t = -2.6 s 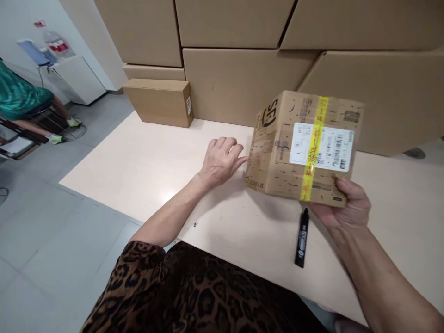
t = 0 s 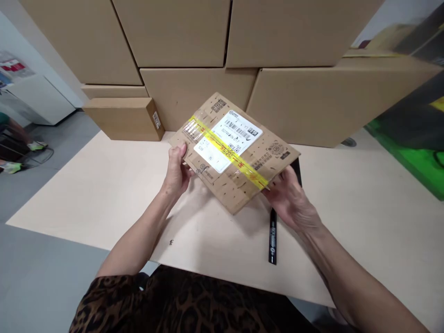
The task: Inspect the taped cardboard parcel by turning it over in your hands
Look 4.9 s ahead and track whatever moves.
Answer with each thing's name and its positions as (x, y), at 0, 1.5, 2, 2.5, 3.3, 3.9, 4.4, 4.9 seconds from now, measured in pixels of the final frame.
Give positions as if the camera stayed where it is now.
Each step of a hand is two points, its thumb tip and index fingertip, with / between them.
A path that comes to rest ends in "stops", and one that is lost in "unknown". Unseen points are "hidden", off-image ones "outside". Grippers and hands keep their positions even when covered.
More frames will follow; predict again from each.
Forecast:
cardboard parcel with yellow tape: (232, 153) (242, 161) (233, 159) (238, 162) (253, 175) (238, 172) (237, 157) (236, 150)
left hand: (185, 142)/(192, 143) (191, 155)/(193, 134) (185, 141)/(196, 140) (184, 141)/(201, 145) (218, 158)/(210, 165) (206, 150)/(220, 158) (208, 163)/(207, 148) (181, 142)/(209, 148)
right hand: (283, 186)/(272, 158) (280, 166)/(259, 176) (288, 168)/(259, 169) (284, 175)/(273, 164) (283, 175)/(277, 162) (286, 172)/(272, 155) (276, 181)/(261, 164) (250, 200)/(284, 158)

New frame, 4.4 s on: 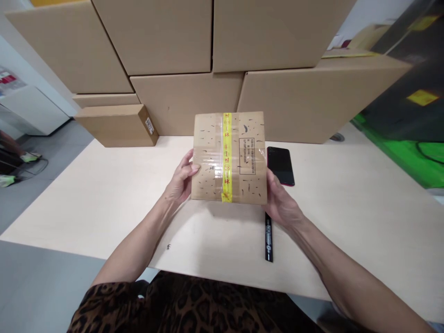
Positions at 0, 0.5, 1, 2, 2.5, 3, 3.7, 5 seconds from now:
cardboard parcel with yellow tape: (230, 158) (228, 151) (229, 165) (238, 175) (250, 155) (221, 154) (217, 175) (242, 173)
left hand: (200, 166)/(200, 151) (172, 147)/(202, 151) (191, 153)/(194, 151) (195, 173)/(192, 138) (197, 164)/(193, 142) (187, 154)/(182, 143) (185, 151)/(192, 138) (182, 150)/(191, 146)
right hand: (268, 179)/(254, 164) (245, 199)/(274, 157) (253, 187)/(243, 192) (269, 181)/(265, 162) (269, 176)/(275, 158) (266, 186)/(255, 163) (248, 205)/(240, 171) (281, 165)/(268, 157)

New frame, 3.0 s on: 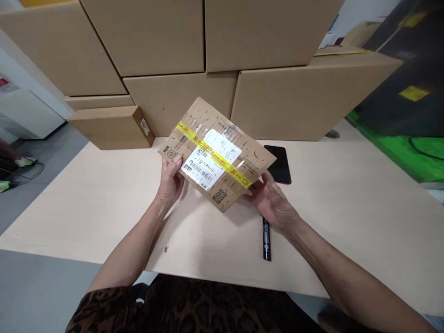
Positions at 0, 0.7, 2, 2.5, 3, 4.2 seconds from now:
cardboard parcel with yellow tape: (216, 154) (213, 175) (238, 173) (220, 164) stops
black marker pen: (266, 238) (266, 238) (266, 238) (266, 238) (270, 245) (235, 177)
left hand: (181, 155)/(177, 144) (180, 153)/(187, 139) (177, 151)/(187, 147) (192, 155)/(197, 154) (197, 157)/(186, 155) (195, 157)/(184, 157)
right hand: (261, 185)/(251, 163) (244, 205)/(236, 171) (276, 164)/(264, 157) (269, 167)/(267, 164) (288, 225)/(261, 224) (214, 174)/(222, 181)

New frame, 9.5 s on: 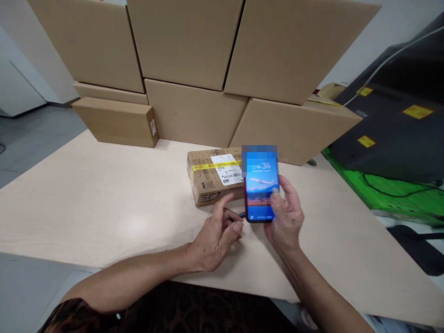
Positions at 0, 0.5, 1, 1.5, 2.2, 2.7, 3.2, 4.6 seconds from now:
black marker pen: (241, 215) (241, 215) (241, 215) (241, 215) (244, 213) (249, 220) (293, 204) hidden
smartphone with red edges: (262, 185) (278, 189) (279, 190) (279, 190) (279, 191) (288, 186) stops
left hand: (242, 222)/(233, 196) (243, 229)/(240, 205) (245, 235)/(249, 222) (222, 221)/(229, 217) (220, 216)/(223, 217) (241, 226)/(246, 218) (195, 167)/(189, 154) unknown
right hand: (270, 190)/(275, 178) (281, 186)/(282, 189) (283, 193)/(286, 189) (287, 194)/(290, 187) (286, 197)/(288, 193) (249, 214)/(250, 223) (266, 197)/(263, 187) (260, 168)/(243, 164)

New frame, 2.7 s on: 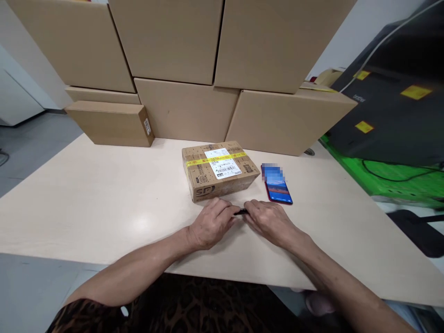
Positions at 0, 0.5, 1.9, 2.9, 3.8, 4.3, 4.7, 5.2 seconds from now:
cardboard parcel with yellow tape: (219, 170) (219, 169) (216, 167) (226, 175) (225, 170) (229, 176) (241, 172) (230, 185)
black marker pen: (241, 212) (280, 193) hidden hidden hidden hidden hidden hidden
left hand: (237, 218)/(241, 210) (189, 163)/(183, 151) unknown
right hand: (245, 207)/(247, 215) (259, 189)/(256, 179) (254, 161)/(238, 158) (245, 177)/(241, 153) unknown

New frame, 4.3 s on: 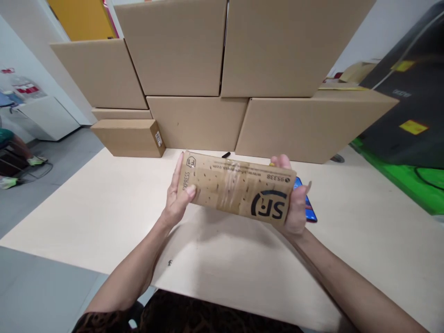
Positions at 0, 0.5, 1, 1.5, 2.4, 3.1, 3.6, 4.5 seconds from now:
cardboard parcel with yellow tape: (237, 190) (251, 186) (239, 199) (239, 178) (236, 198) (233, 205) (234, 179) (244, 182)
left hand: (193, 187)/(184, 154) (203, 214)/(200, 176) (206, 189)/(214, 176) unknown
right hand: (301, 183)/(278, 157) (280, 165)/(260, 166) (270, 195)/(283, 152) (284, 180)/(275, 150) (246, 285)/(224, 228) (283, 164)/(264, 164) (278, 171)/(268, 158) (275, 175)/(266, 151)

